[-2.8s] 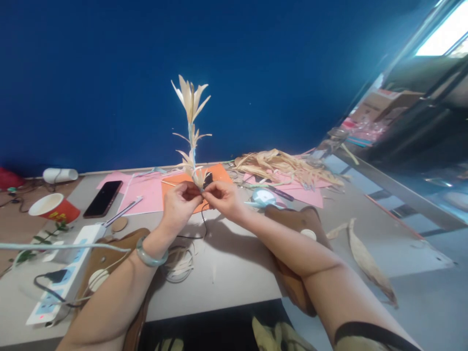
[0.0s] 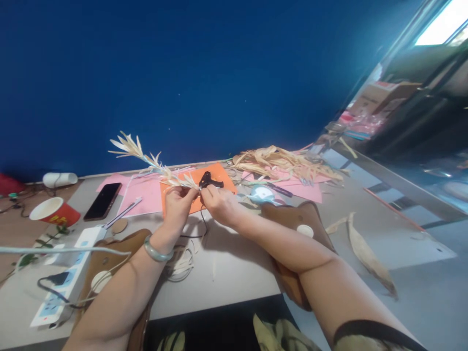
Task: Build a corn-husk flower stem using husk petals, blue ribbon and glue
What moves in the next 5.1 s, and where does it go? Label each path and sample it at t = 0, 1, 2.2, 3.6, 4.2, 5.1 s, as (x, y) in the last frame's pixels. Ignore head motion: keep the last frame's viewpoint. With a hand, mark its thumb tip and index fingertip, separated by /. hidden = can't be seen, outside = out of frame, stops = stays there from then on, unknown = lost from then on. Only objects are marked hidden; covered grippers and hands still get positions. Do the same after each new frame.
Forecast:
corn-husk flower stem: (156, 166) (174, 135) (195, 145) (195, 145) (182, 145) (172, 147)
light blue ribbon: (200, 191) (218, 209) (225, 212) (245, 198) (245, 203) (249, 202)

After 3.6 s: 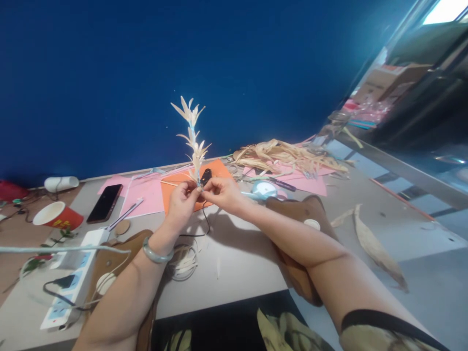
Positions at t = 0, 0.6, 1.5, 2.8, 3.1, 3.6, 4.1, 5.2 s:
corn-husk flower stem: (193, 142) (179, 144) (169, 146) (187, 133) (191, 123) (220, 127) (212, 122) (167, 130)
light blue ribbon: (247, 195) (247, 200) (252, 199) (250, 199) (217, 207) (220, 213) stops
left hand: (204, 186)/(198, 189) (201, 186)/(196, 189) (203, 186)/(198, 187) (203, 183)/(195, 189) (202, 182)/(196, 186) (200, 185)/(203, 177) (202, 188)/(203, 191) (204, 187)/(195, 192)

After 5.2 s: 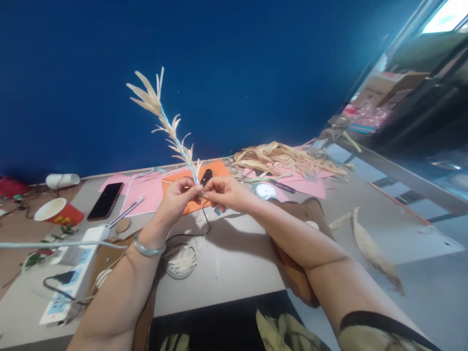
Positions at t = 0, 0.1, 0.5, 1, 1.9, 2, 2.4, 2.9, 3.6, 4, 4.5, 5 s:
corn-husk flower stem: (170, 130) (175, 130) (179, 132) (190, 133) (205, 135) (210, 135) (199, 129) (187, 137) (167, 134) (176, 129) (185, 130) (188, 131)
light blue ribbon: (220, 212) (221, 213) (221, 207) (250, 200) (218, 207) (218, 207) (218, 208) (218, 206) (222, 205) (227, 207) (235, 196) (227, 208)
left hand: (205, 186)/(196, 191) (205, 186)/(195, 191) (207, 187)/(197, 192) (204, 184)/(194, 190) (207, 187)/(212, 186) (207, 187)/(213, 187) (207, 186)/(205, 187) (206, 184)/(202, 188) (200, 182)/(194, 185) (202, 185)/(196, 188) (204, 189)/(199, 189) (210, 191)/(202, 192)
right hand: (200, 195)/(206, 197) (201, 193)/(205, 197) (202, 194)/(207, 197) (197, 193)/(206, 196) (202, 188)/(209, 191) (202, 187)/(210, 190) (200, 187)/(210, 191) (200, 189)/(208, 190) (201, 190)/(210, 190) (207, 195)/(212, 193) (214, 191)/(223, 186) (204, 198)/(208, 196)

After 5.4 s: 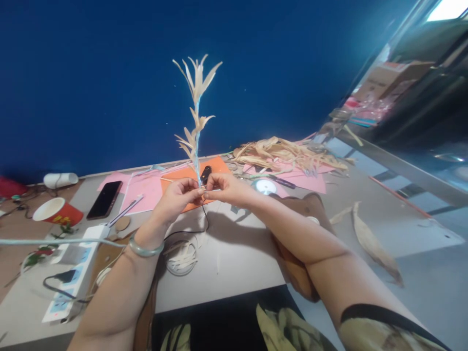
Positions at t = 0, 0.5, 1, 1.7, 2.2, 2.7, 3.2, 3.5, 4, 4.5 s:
corn-husk flower stem: (197, 124) (189, 121) (182, 120) (201, 119) (180, 121) (166, 129) (172, 129) (168, 133) (176, 145) (163, 140)
light blue ribbon: (237, 210) (234, 207) (236, 209) (231, 210) (229, 209) (252, 198) (253, 199) (252, 199) (224, 207) (224, 207)
right hand: (201, 195)/(210, 191) (202, 185)/(211, 185) (204, 188)/(210, 188) (205, 192)/(207, 189) (199, 189)/(205, 189) stops

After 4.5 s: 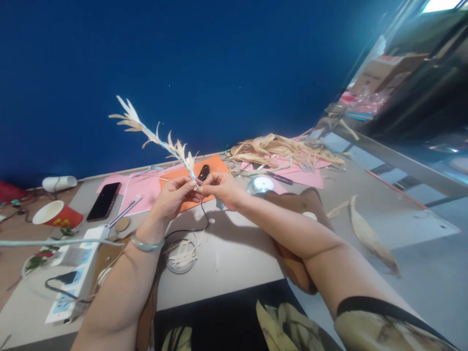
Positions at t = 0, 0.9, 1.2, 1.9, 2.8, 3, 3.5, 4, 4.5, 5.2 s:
corn-husk flower stem: (158, 140) (179, 142) (176, 148) (159, 131) (179, 138) (176, 132) (175, 122) (179, 127) (179, 128) (182, 134)
light blue ribbon: (221, 205) (247, 191) (223, 204) (221, 202) (221, 202) (220, 202) (217, 203) (205, 192) (225, 206) (229, 205)
right hand: (196, 189)/(206, 188) (198, 191)/(204, 190) (199, 191)/(207, 190) (197, 190)/(203, 191) (200, 189)/(207, 187) (198, 188)/(206, 187) (195, 191)/(198, 191) (198, 197)/(197, 188) (194, 190)/(206, 194) (195, 188)/(211, 196)

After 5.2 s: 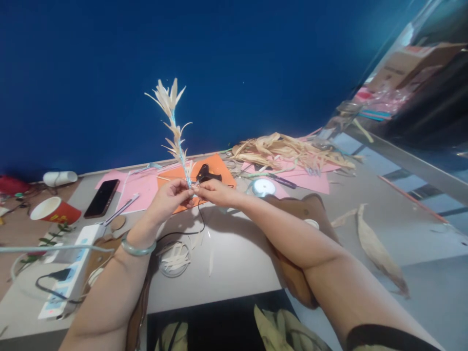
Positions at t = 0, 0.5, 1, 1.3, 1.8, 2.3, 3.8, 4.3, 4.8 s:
corn-husk flower stem: (177, 134) (194, 136) (193, 141) (169, 139) (167, 135) (167, 134) (176, 133) (176, 134) (165, 142)
light blue ribbon: (224, 210) (225, 211) (223, 208) (222, 208) (220, 206) (221, 203) (211, 209) (222, 210) (221, 211)
left hand: (200, 191)/(192, 191) (204, 194)/(200, 193) (202, 196)/(202, 191) (199, 193)/(195, 191) (197, 192)/(191, 189) (197, 193)/(191, 189) (200, 195)/(196, 192) (198, 196)/(195, 193) (198, 196)/(190, 194)
right hand: (190, 190)/(207, 198) (192, 190)/(199, 188) (193, 185)/(201, 185) (194, 194)/(197, 187) (194, 190)/(202, 192) (196, 194)/(203, 193) (193, 195)/(198, 195) stops

